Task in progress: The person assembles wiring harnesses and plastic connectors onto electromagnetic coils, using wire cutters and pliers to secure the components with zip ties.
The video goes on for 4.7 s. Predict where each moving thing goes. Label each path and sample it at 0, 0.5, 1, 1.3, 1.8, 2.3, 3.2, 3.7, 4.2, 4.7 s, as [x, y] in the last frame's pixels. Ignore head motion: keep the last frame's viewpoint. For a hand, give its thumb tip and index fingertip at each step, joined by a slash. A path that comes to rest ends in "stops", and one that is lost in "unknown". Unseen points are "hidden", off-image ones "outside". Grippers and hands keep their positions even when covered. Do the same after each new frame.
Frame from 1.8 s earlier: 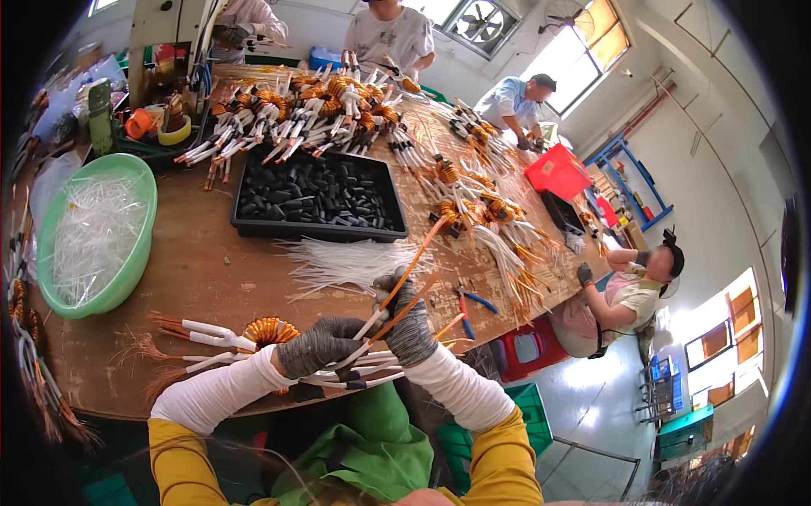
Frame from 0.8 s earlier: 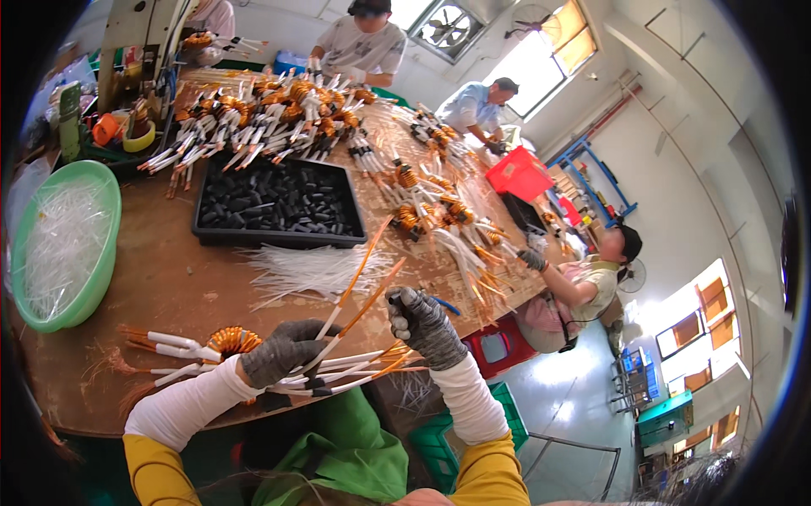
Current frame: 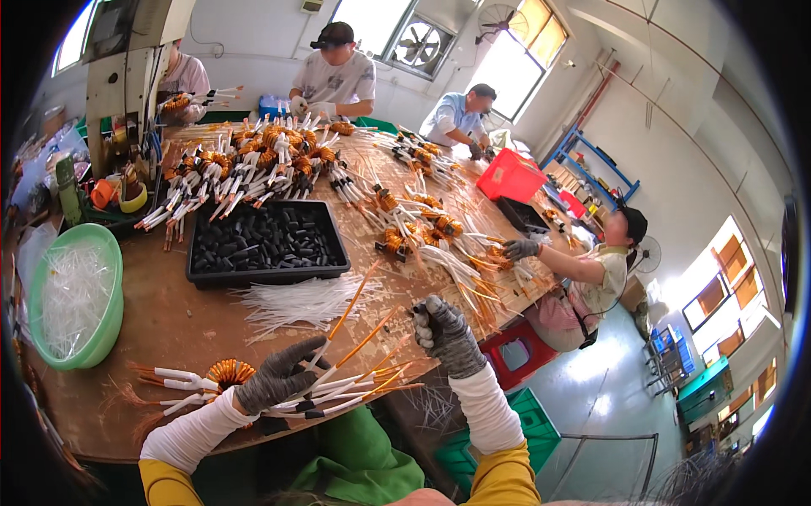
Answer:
short black sleeve: [418, 309] [409, 303] [409, 305] [407, 306] [403, 312] [403, 317] [405, 335] [407, 342] hidden hidden
left hand: [319, 380]/[324, 341] [322, 392]/[335, 365] [324, 392]/[339, 366] [325, 392]/[338, 366] [328, 390]/[340, 366] [328, 394]/[342, 368] [328, 394]/[341, 376] [329, 395]/[340, 380] [329, 388]/[339, 371] [332, 383]/[343, 369]
right hand: [438, 301]/[422, 306] [423, 288]/[415, 305] [421, 287]/[416, 305] [419, 289]/[415, 305] [413, 299]/[409, 309] [413, 309]/[409, 314] [416, 326]/[409, 332] [420, 335]/[414, 336] [418, 325]/[413, 323] [418, 338]/[415, 330]

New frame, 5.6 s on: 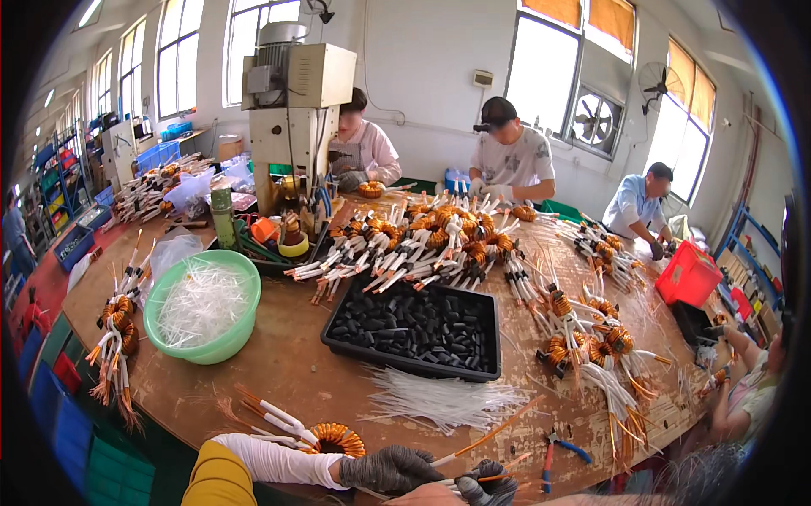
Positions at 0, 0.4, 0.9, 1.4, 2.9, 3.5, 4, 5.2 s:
short black sleeve: [487, 476] [469, 484] [472, 485] [474, 468] [438, 484] [415, 490] hidden hidden
left hand: [422, 486]/[440, 477] [435, 485]/[457, 473] [428, 492]/[452, 478] [432, 483]/[452, 471] [425, 489]/[437, 485] [426, 476]/[425, 476] [429, 469]/[433, 465] [436, 476]/[455, 453]
right hand: [496, 459]/[502, 448] [490, 469]/[488, 463] [481, 482]/[481, 467] [482, 463]/[480, 469] [440, 483]/[441, 469] [420, 496]/[424, 485] [415, 492]/[420, 483] [438, 497]/[446, 494]

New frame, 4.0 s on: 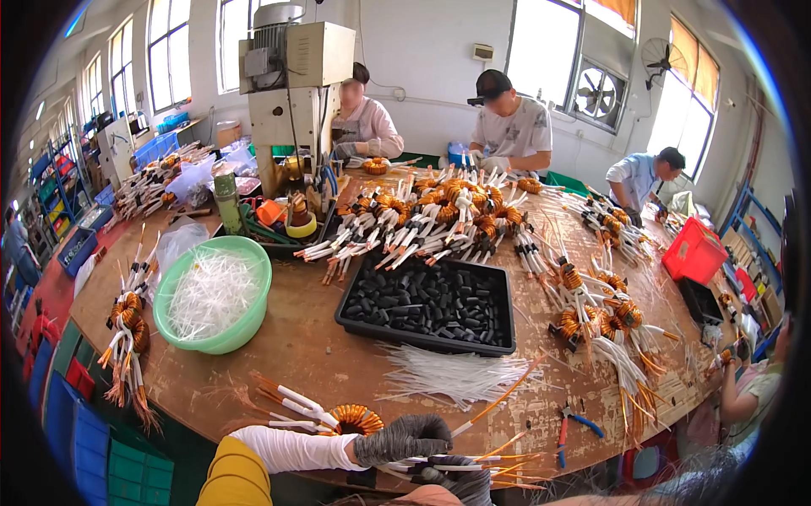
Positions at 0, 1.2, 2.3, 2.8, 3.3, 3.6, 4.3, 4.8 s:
copper toroidal coil with white-sleeved leads: [356, 421] [350, 428] [358, 424] [366, 421] [362, 420] [358, 416] [354, 462] [357, 459]
left hand: [445, 447]/[448, 443] [452, 455]/[469, 430] [522, 413]/[531, 404] [541, 407]/[544, 407] [554, 416]/[549, 417] [553, 405]/[547, 409] [551, 402]/[547, 406] [552, 397]/[546, 403]
right hand: [431, 471]/[435, 461] [455, 475]/[462, 472] [559, 382]/[544, 381] [566, 408]/[562, 387] [571, 414]/[565, 403] [619, 378]/[615, 371] [584, 394]/[579, 383] [578, 400]/[574, 389]

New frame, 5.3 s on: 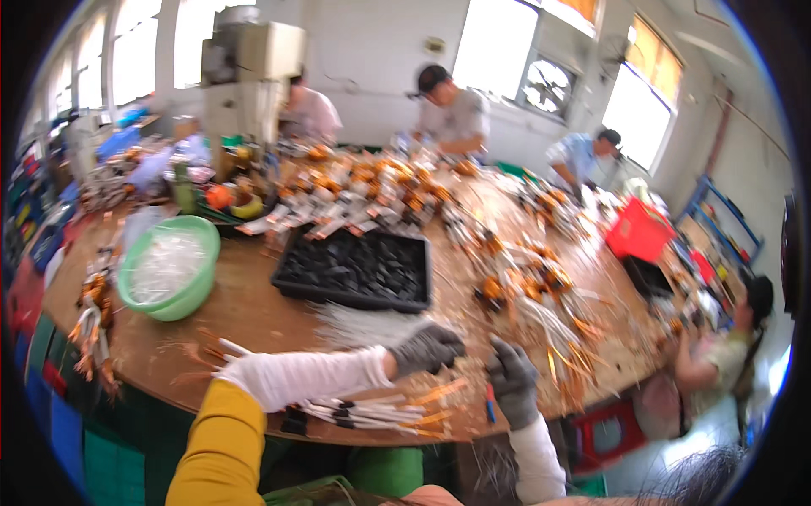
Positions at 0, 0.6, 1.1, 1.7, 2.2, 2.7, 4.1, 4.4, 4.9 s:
copper toroidal coil with white-sleeved leads: [294, 410] [291, 403] [292, 403] [287, 403] [287, 403] [289, 402] [285, 405] [286, 356] [285, 365]
short black sleeve: hidden hidden [481, 337] [486, 339] [482, 341] [481, 343] [470, 345] [466, 343] [439, 353]
left hand: [470, 349]/[468, 355] [473, 354]/[468, 361] [470, 349]/[466, 353] [467, 343]/[462, 351] [469, 349]/[465, 353] [471, 351]/[469, 356] [462, 360]/[462, 353] [444, 362]/[448, 364] [410, 381]/[420, 369]
right hand: [500, 360]/[500, 340] [484, 358]/[477, 342] [487, 347]/[484, 335] [501, 335]/[488, 337] [499, 333]/[484, 343] [492, 333]/[482, 343] [489, 339]/[479, 341] [482, 337]/[470, 339] [456, 353]/[442, 348]

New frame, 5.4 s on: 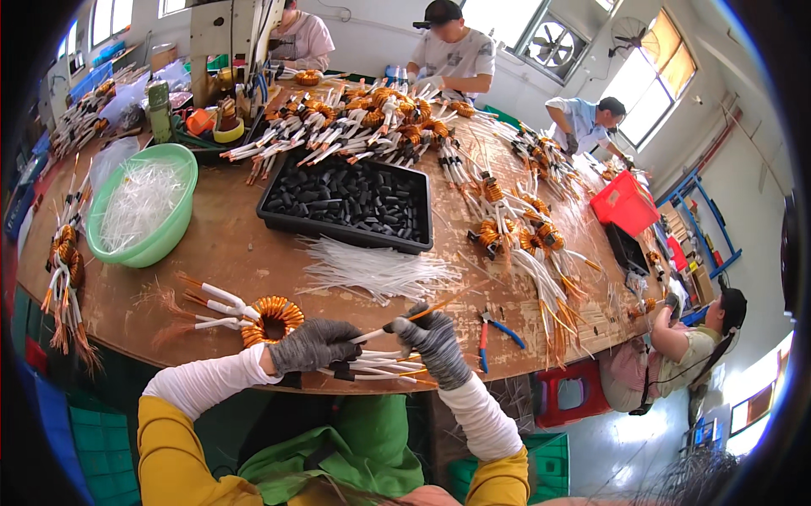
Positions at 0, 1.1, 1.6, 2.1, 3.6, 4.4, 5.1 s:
copper toroidal coil with white-sleeved leads: [272, 323] [281, 329] [289, 333] [283, 334] [282, 334] [282, 332] [285, 323]
short black sleeve: [392, 326] [353, 336] [353, 336] [364, 330] stops
left hand: [359, 353]/[363, 344] [288, 348]/[288, 302] [304, 345]/[295, 305] [353, 344]/[368, 325] [349, 343]/[365, 327] [352, 343]/[366, 335] [355, 353]/[376, 323]
right hand: [396, 323]/[396, 325] [360, 404]/[353, 393] [360, 363]/[355, 358] [343, 359]/[354, 353] [349, 350]/[353, 348] [357, 349]/[361, 345] [363, 360]/[364, 349]

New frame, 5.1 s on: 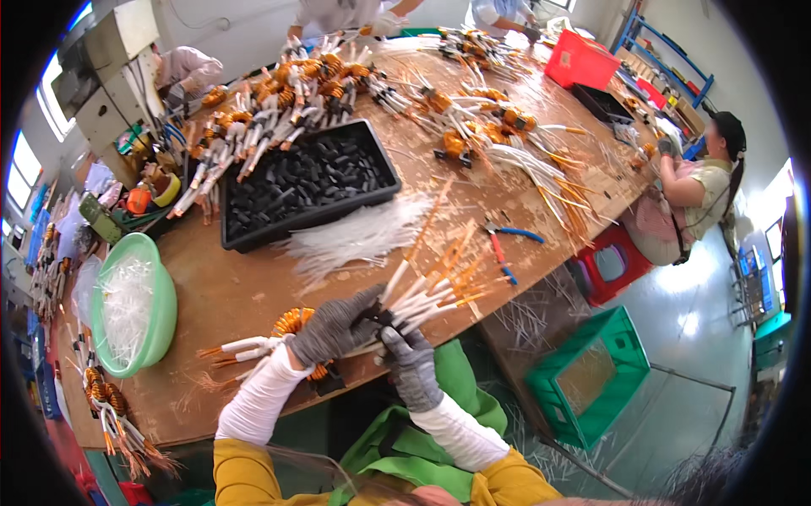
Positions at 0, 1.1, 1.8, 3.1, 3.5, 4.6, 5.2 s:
copper toroidal coil with white-sleeved leads: [302, 335] [299, 335] [298, 333] [312, 350] stops
small bunch of white zip ties: hidden hidden hidden [433, 211] [386, 154] [361, 243] [352, 248]
left hand: [380, 329]/[385, 290] [372, 318]/[378, 282] [373, 318]/[377, 282] [425, 214]/[417, 210] [383, 174]/[381, 170] [365, 300]/[378, 281] [352, 237]/[350, 258]
right hand: [391, 332]/[387, 320] [393, 346]/[388, 331] [388, 335]/[383, 326] [436, 364]/[426, 362] [434, 370]/[423, 367] [385, 248]/[376, 258] [376, 258]/[370, 268]

